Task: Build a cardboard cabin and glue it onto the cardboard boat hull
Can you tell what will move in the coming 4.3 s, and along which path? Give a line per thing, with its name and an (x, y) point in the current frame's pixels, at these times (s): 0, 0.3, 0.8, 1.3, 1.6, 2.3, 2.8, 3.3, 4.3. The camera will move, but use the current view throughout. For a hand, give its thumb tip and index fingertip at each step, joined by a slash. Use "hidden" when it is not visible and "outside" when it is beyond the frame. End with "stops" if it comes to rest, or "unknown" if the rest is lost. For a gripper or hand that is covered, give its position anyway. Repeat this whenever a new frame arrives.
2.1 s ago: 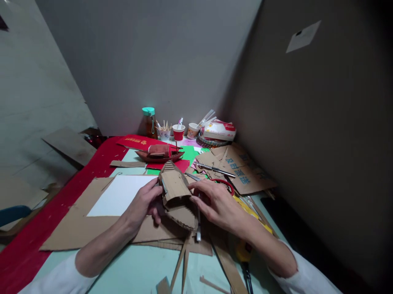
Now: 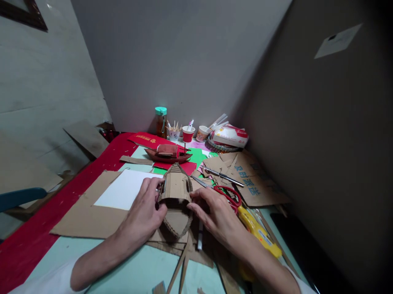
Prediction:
cardboard boat hull: (176, 210) (176, 208) (167, 207) (169, 209) (171, 210) (173, 209) (171, 208) (171, 210) (174, 206)
arched cardboard cabin: (176, 188) (176, 188) (174, 194) stops
left hand: (160, 202)/(166, 183) (160, 200)/(168, 181) (161, 192)/(175, 181) (161, 190)/(172, 175) (158, 209)/(158, 188) (151, 211)/(167, 186) (151, 204)/(162, 180) (143, 221)/(155, 211) (149, 210)/(156, 217)
right hand: (190, 204)/(190, 201) (191, 203)/(191, 196) (208, 189)/(202, 185) (209, 185)/(204, 178) (203, 191)/(195, 183) (193, 205)/(183, 191) (193, 205)/(183, 191) (196, 208)/(181, 193) (204, 195)/(193, 179)

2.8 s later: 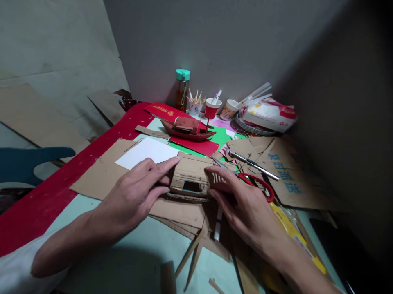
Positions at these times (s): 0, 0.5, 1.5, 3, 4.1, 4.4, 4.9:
arched cardboard cabin: (191, 176) (190, 178) (194, 177) (193, 189) (192, 191) (193, 191) (190, 188)
left hand: (164, 181)/(179, 156) (154, 196)/(168, 189) (161, 187)/(169, 195) (172, 170)/(182, 166) (171, 170)/(184, 156) (173, 169)/(189, 161) (183, 160)/(194, 166)
right hand: (214, 191)/(203, 172) (217, 195)/(201, 175) (230, 183)/(220, 161) (222, 184)/(207, 173) (213, 185)/(206, 182) (206, 180)/(206, 190) (214, 181)/(204, 183)

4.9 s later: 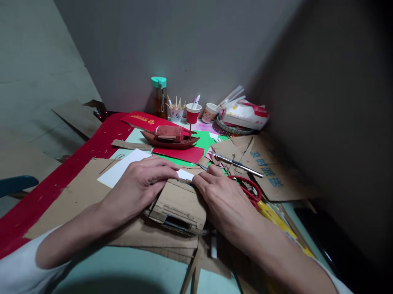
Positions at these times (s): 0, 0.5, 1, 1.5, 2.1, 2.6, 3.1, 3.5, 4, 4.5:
cardboard boat hull: (177, 217) (179, 217) (180, 218) (181, 217) (180, 217) (181, 221) (185, 217) (184, 213) (188, 216) (189, 219)
arched cardboard cabin: (179, 206) (178, 205) (179, 206) (181, 204) (182, 203) (187, 199) (188, 200) stops
left hand: (168, 176)/(181, 180) (170, 183)/(176, 185) (168, 190)/(175, 188) (170, 190)/(175, 185) (165, 188)/(173, 183) (165, 185)/(174, 185) (167, 181)/(171, 181) (142, 179)/(142, 172) (167, 225)/(153, 193) (174, 218)/(168, 173)
right hand: (204, 192)/(193, 195) (210, 191)/(198, 178) (212, 193)/(203, 181) (204, 217)/(209, 201) (204, 220)/(195, 218) (208, 213)/(200, 212) (208, 218)/(211, 219) (255, 171)/(252, 175) (228, 193)/(227, 192) (219, 208)/(221, 200)

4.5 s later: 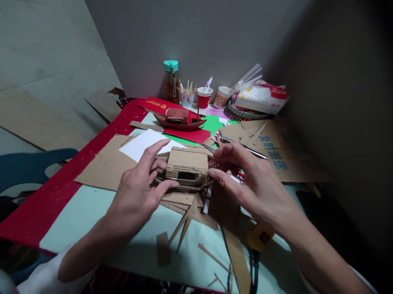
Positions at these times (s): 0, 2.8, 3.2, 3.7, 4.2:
long brown cardboard strip: (235, 249) (260, 263) (200, 263) (172, 219) (149, 173)
left hand: (174, 177)/(170, 140) (170, 195)/(175, 193) (229, 242)/(219, 248) (182, 213)/(170, 218) (165, 170)/(158, 167)
right hand: (211, 170)/(213, 164) (274, 206)/(274, 224) (238, 225)/(241, 239) (259, 230)/(243, 210) (279, 178)/(267, 175)

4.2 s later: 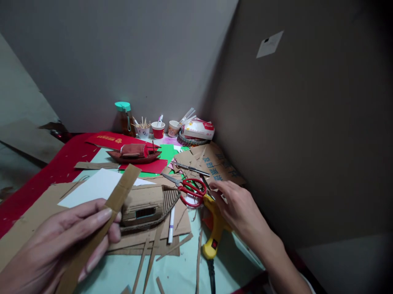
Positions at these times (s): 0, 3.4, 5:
long brown cardboard strip: (102, 226) (173, 268) (66, 194)
red-handled scissors: (187, 189) (235, 267) (198, 186)
left hand: (118, 218)/(113, 215) (183, 265)/(176, 293) (126, 154)/(128, 146)
right hand: (213, 192)/(207, 192) (224, 250)/(221, 258) (196, 179)/(192, 173)

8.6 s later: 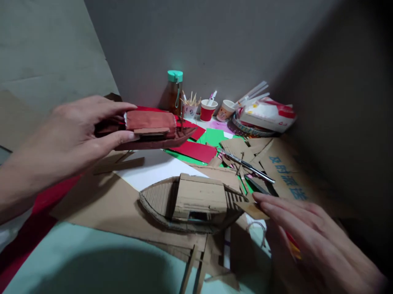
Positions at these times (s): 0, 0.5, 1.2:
red-brown model boat: (150, 132) (158, 148) (157, 166)
small cardboard rectangle: (252, 210) (200, 226) (199, 217)
left hand: (134, 128)/(138, 109) (152, 142)/(152, 128) (175, 212)/(187, 183)
right hand: (276, 229)/(263, 208) (238, 253)/(215, 237) (229, 233)/(213, 228)

